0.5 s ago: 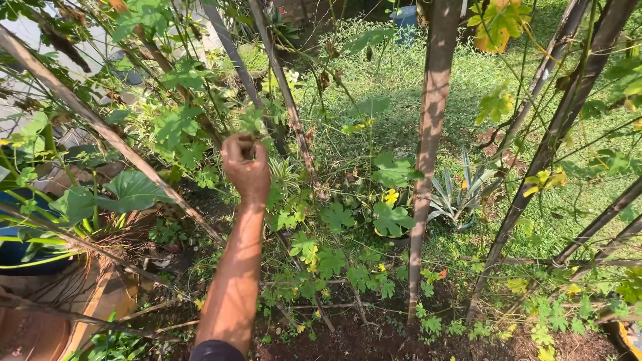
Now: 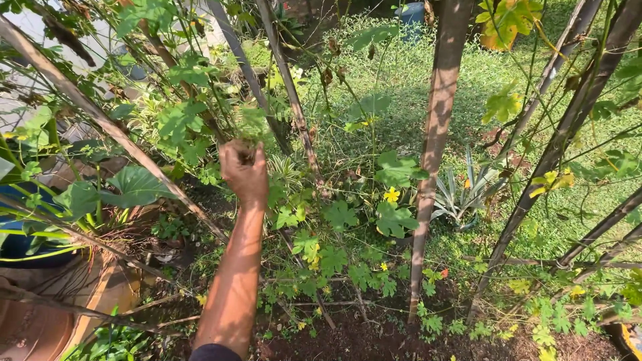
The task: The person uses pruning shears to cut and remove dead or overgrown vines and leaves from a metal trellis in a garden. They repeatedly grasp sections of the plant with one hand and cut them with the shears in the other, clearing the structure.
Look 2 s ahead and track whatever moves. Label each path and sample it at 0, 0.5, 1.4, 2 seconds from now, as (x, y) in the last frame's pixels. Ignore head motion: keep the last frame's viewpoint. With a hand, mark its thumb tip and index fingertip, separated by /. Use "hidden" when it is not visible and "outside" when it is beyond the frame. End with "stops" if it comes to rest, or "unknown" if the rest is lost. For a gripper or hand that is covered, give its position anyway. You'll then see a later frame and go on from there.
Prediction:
yellow-and-black pruning shears: hidden hidden (312, 192) (341, 224)
dry brown vine leaves: (245, 154) (260, 172) (269, 177) hidden
left hand: (258, 147)/(252, 155) (268, 160)/(278, 164) (273, 171)/(281, 167) (262, 160)/(263, 129)

